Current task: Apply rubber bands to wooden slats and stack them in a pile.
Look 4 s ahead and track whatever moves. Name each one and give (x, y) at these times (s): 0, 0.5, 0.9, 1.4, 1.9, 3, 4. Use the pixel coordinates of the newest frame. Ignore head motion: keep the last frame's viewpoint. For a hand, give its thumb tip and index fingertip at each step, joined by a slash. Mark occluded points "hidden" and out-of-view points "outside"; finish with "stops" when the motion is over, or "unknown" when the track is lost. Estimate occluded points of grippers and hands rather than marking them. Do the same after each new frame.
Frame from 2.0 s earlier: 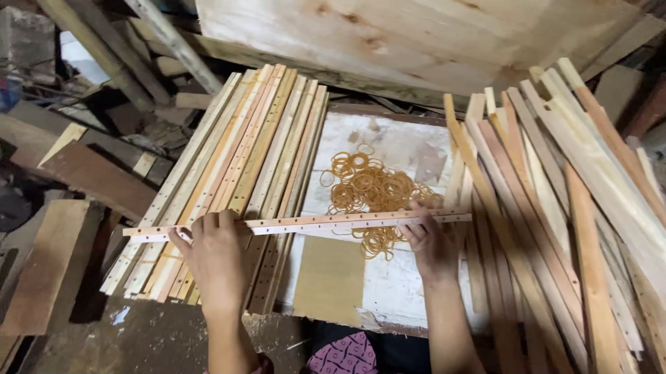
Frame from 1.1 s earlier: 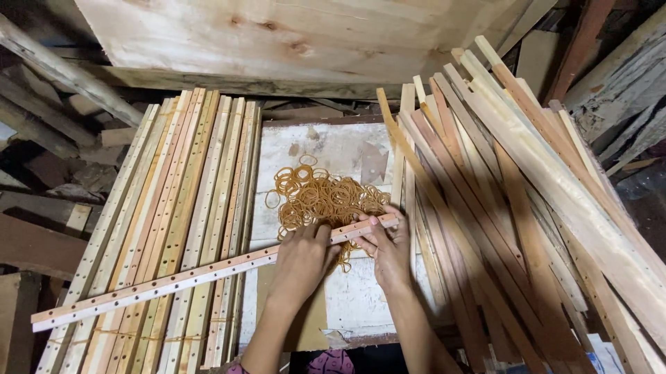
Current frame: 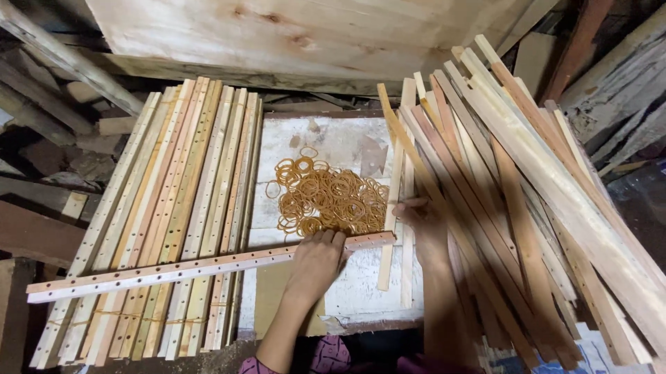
pair of pink and white drilled slats: (211, 267) (210, 265) (218, 268) (238, 264) (229, 276) (248, 182) (283, 267)
orange rubber band: (394, 208) (401, 227) (389, 240) (388, 253) (387, 267) hidden (170, 330)
left hand: (346, 255)/(339, 244) (344, 255)/(339, 244) (357, 254)/(349, 248) (365, 254)/(363, 228) (367, 278)/(374, 244) (340, 264)/(346, 246) (243, 294)/(254, 263)
right hand: (396, 205)/(400, 207) (422, 222)/(413, 214) (392, 239)/(390, 224) (427, 282)/(416, 318) (398, 263)/(403, 257) (370, 298)/(368, 299) (422, 193)/(405, 185)

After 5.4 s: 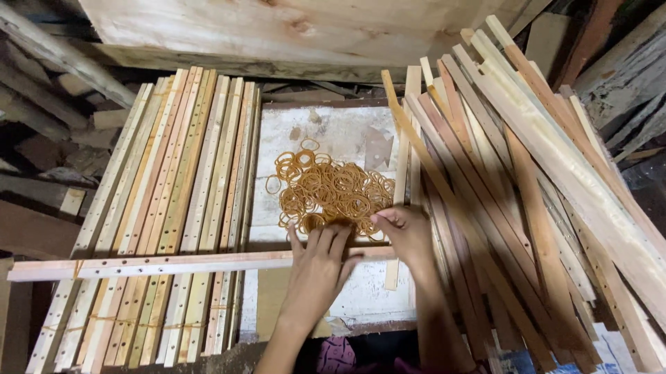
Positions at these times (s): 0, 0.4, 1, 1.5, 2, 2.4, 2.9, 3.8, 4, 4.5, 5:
pair of pink and white drilled slats: (203, 263) (208, 263) (215, 260) (242, 266) (219, 284) (216, 248) (281, 185) (107, 219) (117, 210) (122, 209) (146, 172)
orange rubber band: (78, 269) (81, 271) (87, 267) (101, 276) (59, 310) (57, 217) hidden hidden hidden hidden hidden
orange rubber band: (373, 221) (385, 239) (401, 250) (385, 260) (390, 264) (384, 282) (368, 287) hidden hidden hidden hidden
left hand: (364, 258)/(346, 228) (378, 238)/(372, 236) (365, 271)/(358, 235) (376, 268)/(361, 252) (377, 271)/(377, 246) (360, 285)/(377, 263) (359, 275)/(331, 253) (108, 285)/(117, 254) (97, 291)/(112, 265) (103, 288)/(121, 247) (160, 277)/(125, 241)
right hand: (376, 220)/(379, 218) (396, 235)/(391, 243) (399, 259)/(404, 235) (370, 278)/(372, 255) (451, 261)/(419, 235) (387, 307)/(386, 265) (361, 296)/(361, 284) (137, 372)/(101, 364) (109, 363)/(72, 358) (92, 364)/(88, 341) (269, 309)/(265, 289)

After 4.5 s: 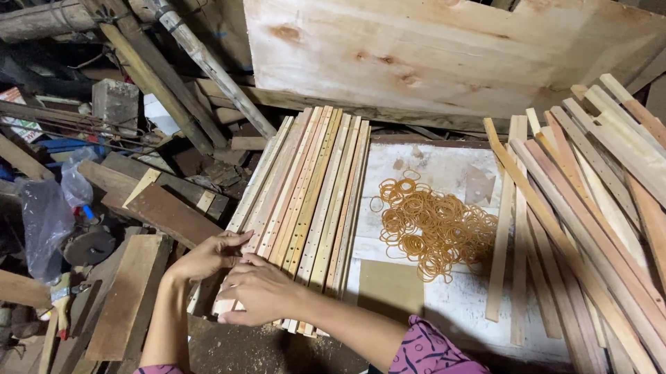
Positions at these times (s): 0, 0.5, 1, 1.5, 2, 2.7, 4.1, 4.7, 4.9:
pair of orange and pale drilled slats: (554, 242) (554, 242) (554, 242) (564, 266) (544, 266) (535, 268) (344, 269) (329, 268) (331, 271)
left hand: (238, 262)/(254, 233) (293, 259)/(275, 225) (505, 313)/(499, 290) (512, 310)/(502, 277) (554, 352)/(526, 312) outside/(521, 326) (253, 271)/(246, 268) (465, 279)/(460, 243) (458, 275)/(456, 254)
right hand: (227, 318)/(223, 300) (372, 311)/(368, 294) (586, 337)/(591, 317) (591, 353)/(597, 323) (577, 356)/(579, 326) (528, 303)/(530, 296) (500, 257)/(503, 239) (480, 260)/(508, 242) (481, 263)/(501, 248)

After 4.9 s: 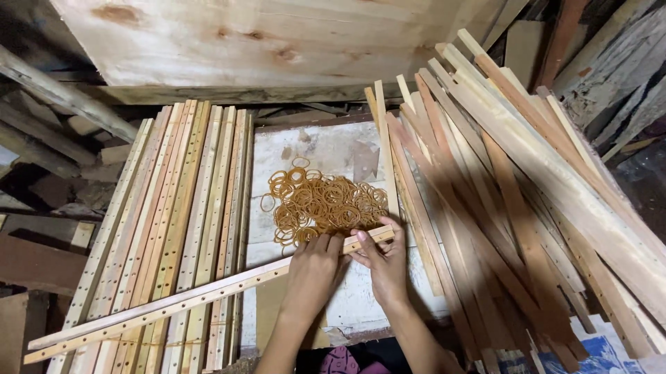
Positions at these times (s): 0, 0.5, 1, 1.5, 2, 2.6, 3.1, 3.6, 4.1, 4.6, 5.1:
pair of orange and pale drilled slats: (211, 294) (206, 297) (201, 301) (199, 300) (203, 297) (216, 293) (220, 304) (217, 306) (226, 293) (305, 207) (355, 257)
orange rubber band: hidden (376, 197) (368, 200) (369, 203) (393, 224) (369, 242) (376, 268) (379, 279) (336, 304) (291, 331) (245, 358)
left hand: (342, 257)/(336, 237) (338, 264)/(337, 250) (334, 268)/(334, 258) (343, 270)/(333, 255) (343, 268)/(336, 252) (342, 258)/(343, 234) (356, 278)/(350, 252) (351, 294)/(344, 276) (345, 328)/(341, 346) (357, 276)/(343, 256) (290, 332)/(296, 295)
right hand: (359, 239)/(379, 218) (383, 201)/(379, 192) (373, 203)/(368, 200) (375, 201)/(373, 194) (392, 218)/(402, 218) (414, 286)/(406, 314) (394, 264)/(390, 248) (372, 302)/(365, 261) (367, 316)/(369, 288) (362, 304)/(353, 307) (378, 231)/(380, 206)

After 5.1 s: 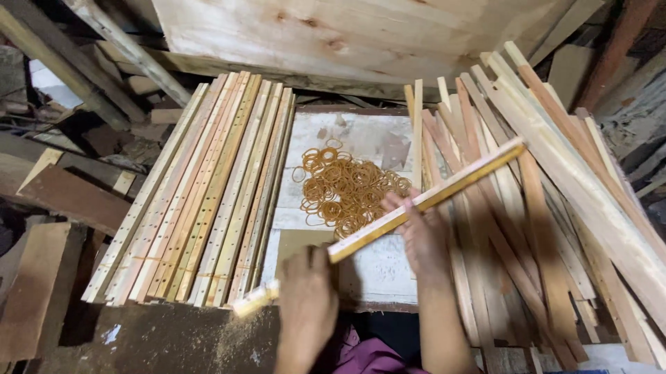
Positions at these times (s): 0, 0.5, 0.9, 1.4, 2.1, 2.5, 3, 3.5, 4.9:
pair of orange and pale drilled slats: (380, 226) (248, 226) (230, 235) (239, 237) (240, 236) (245, 234) (264, 228) (261, 238) (200, 182)
pair of cream and yellow-brown slats: (417, 166) (417, 166) (417, 166) (424, 152) (420, 168) stops
orange rubber band: (268, 293) (119, 242) (117, 232) (129, 227) (129, 226) (133, 225) (140, 224) (132, 231) hidden
orange rubber band: hidden hidden hidden hidden (417, 208) (422, 212) (377, 233) (390, 240) hidden
left hand: (311, 279)/(321, 249) (207, 221)/(198, 218) (358, 241)/(357, 216) (359, 242)/(355, 229) (361, 244)/(354, 229) (368, 240)/(360, 223) (373, 231)/(371, 205) (377, 249)/(380, 228) (192, 216)/(191, 194)
right hand: (407, 204)/(411, 185) (395, 196)/(408, 179) (399, 218)/(397, 211) (429, 226)/(432, 211) (416, 218)/(431, 204) (431, 223)/(431, 205) (355, 264)/(366, 263) (424, 245)/(426, 218) (198, 253)/(197, 250)

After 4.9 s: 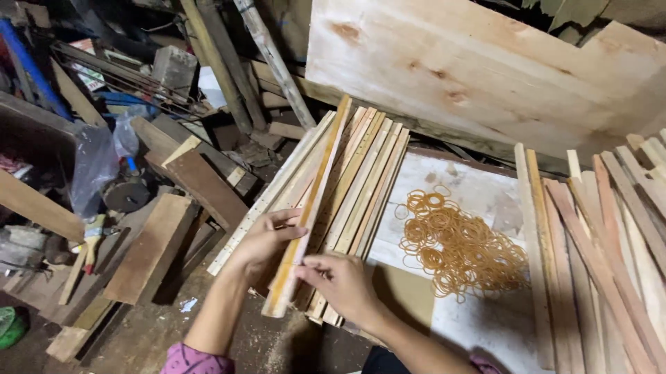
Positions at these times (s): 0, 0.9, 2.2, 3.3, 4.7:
pair of orange and pale drilled slats: (312, 203) (283, 181) stops
pair of cream and yellow-brown slats: (537, 249) (537, 249) (537, 249) (530, 253) (524, 267)
left hand: (303, 234)/(304, 213) (255, 214)/(266, 202) (415, 279)/(409, 252) (523, 339)/(515, 316) (518, 350)/(508, 318)
right hand: (300, 271)/(299, 267) (234, 266)/(225, 254) (444, 302)/(449, 291) (548, 368)/(552, 351) (545, 357)/(549, 332)

